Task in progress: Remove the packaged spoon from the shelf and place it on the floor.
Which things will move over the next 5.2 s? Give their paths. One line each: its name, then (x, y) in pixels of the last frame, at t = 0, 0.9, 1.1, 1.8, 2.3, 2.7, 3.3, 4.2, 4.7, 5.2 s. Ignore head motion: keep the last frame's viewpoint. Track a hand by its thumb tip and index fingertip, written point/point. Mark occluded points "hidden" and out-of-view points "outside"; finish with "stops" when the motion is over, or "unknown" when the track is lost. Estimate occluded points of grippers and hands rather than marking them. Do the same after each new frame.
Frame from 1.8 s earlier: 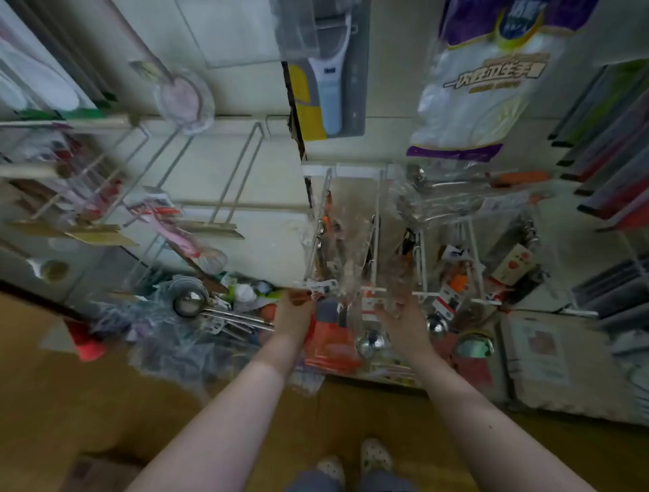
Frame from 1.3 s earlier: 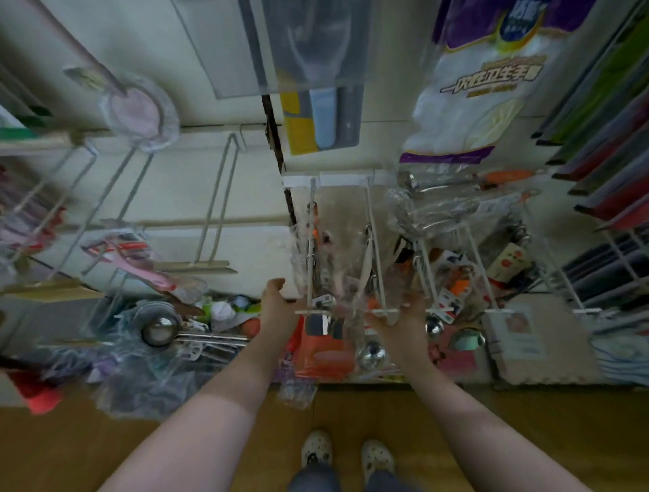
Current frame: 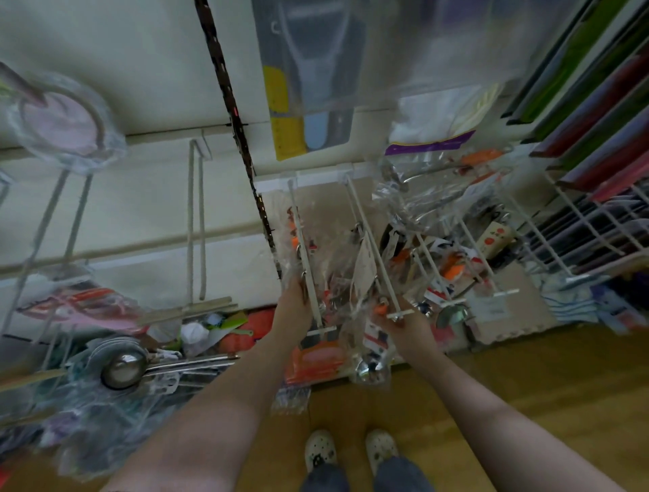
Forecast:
steel spatula with label card: (316, 309) outside outside outside hidden hidden hidden outside outside outside
wrapped orange-handled ladle: (374, 338) (426, 446) (435, 489) outside hidden hidden outside outside outside outside
left hand: (312, 294)/(309, 284) (344, 444)/(325, 435) (339, 487)/(311, 463) outside unknown
right hand: (373, 315)/(375, 310) (421, 410)/(413, 377) (422, 444)/(419, 424) outside unknown

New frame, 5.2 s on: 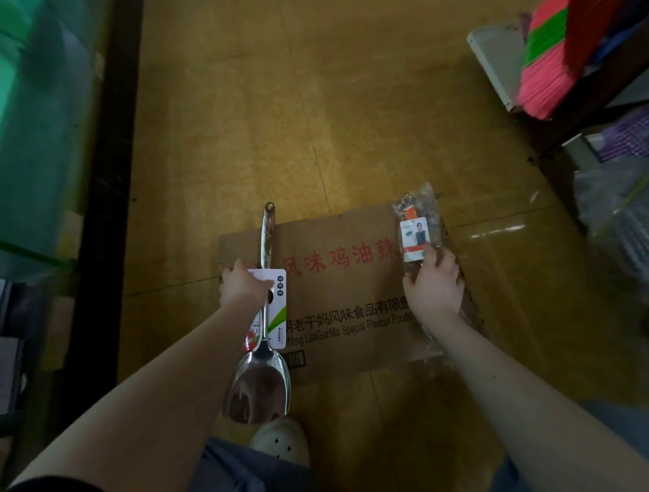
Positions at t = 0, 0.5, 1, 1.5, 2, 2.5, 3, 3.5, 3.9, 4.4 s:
steel spatula with label card: (265, 309) (264, 308) (243, 276) (243, 276) hidden hidden hidden hidden hidden hidden
wrapped orange-handled ladle: (420, 264) (419, 265) (432, 273) stops
left hand: (270, 282)/(243, 264) (268, 279)/(248, 266) (260, 218)/(232, 187) unknown
right hand: (407, 273)/(432, 240) (411, 278)/(429, 248) (469, 240)/(507, 205) unknown

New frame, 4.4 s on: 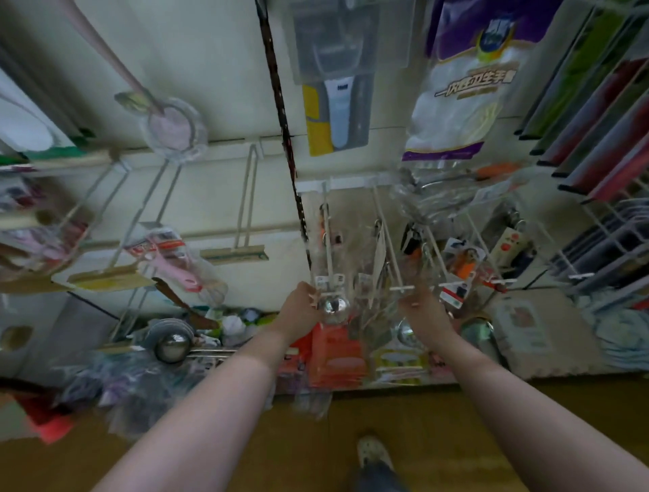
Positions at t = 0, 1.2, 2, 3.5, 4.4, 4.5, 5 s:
wrapped steel ladle: (331, 281) hidden (337, 310) outside outside outside outside
wrapped steel spatula: (385, 294) (377, 304) (381, 314) outside outside outside hidden
right hand: (401, 299)/(399, 285) (377, 293)/(391, 288) (378, 300)/(387, 299) outside outside unknown

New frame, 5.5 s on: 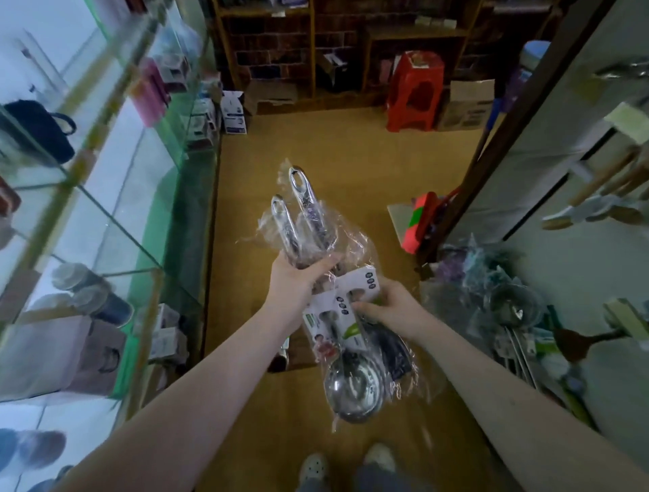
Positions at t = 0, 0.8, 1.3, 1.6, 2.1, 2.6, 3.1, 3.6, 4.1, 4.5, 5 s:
wrapped steel ladle: (324, 314) (307, 270) (288, 283) (284, 290) (272, 296) (285, 305) (317, 304) (337, 313) (335, 322) (339, 327) (341, 331)
wrapped steel spatula: (353, 284) (369, 253) (338, 290) (320, 304) (299, 320) (299, 320) (298, 315) stops
left hand: (342, 256)/(326, 253) (301, 233)/(297, 238) (280, 260)/(280, 265) (278, 268)/(273, 270) (267, 273)/(266, 278) (282, 276)/(281, 282) (315, 274)/(315, 280) (340, 299)/(324, 292) (327, 321)/(325, 314) (334, 327)/(330, 317) (332, 319)/(319, 305)
right hand: (349, 306)/(350, 300) (365, 261)/(367, 257) (336, 293)/(338, 293) (318, 305)/(322, 307) (298, 317)/(301, 314) (300, 312)/(297, 316) (319, 300)/(318, 300) (339, 308)/(340, 310) (343, 314)/(345, 307) (345, 319)/(345, 315) (356, 311)/(356, 307)

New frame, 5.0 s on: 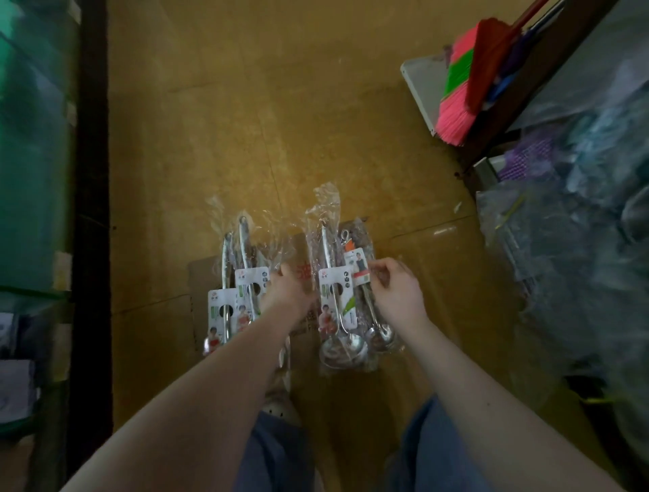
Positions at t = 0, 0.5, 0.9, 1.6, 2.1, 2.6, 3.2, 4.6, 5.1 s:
left hand: (319, 292)/(288, 265) (603, 123)/(447, 29) unknown

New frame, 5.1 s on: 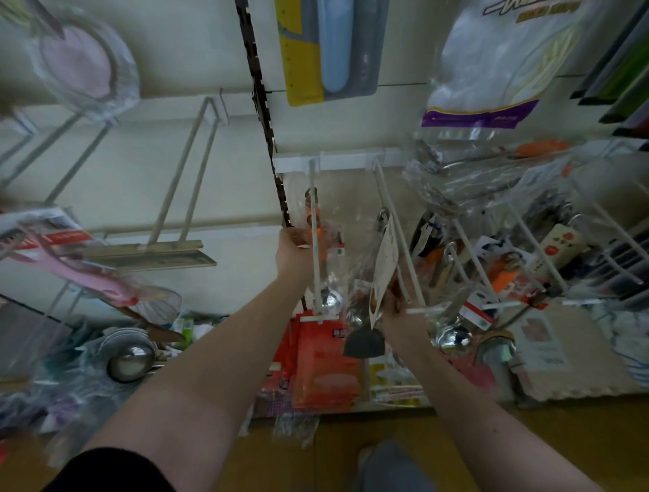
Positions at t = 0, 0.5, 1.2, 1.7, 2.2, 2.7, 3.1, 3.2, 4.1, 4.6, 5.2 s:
wrapped orange-handled ladle: (320, 264) (318, 288) (301, 376) (291, 388) (286, 389) (263, 407) (214, 459) outside hidden hidden hidden
black spatula with wooden handle: hidden (380, 317) (398, 390) (380, 377) (363, 381) (333, 370) (274, 400) (246, 423) hidden hidden hidden
left hand: (330, 236)/(312, 236) (313, 262)/(316, 256) (330, 333)/(320, 314) (315, 344)/(308, 332) (310, 340)/(304, 323) (283, 361)/(268, 346) (190, 387)/(183, 393) (140, 423)/(150, 451) unknown

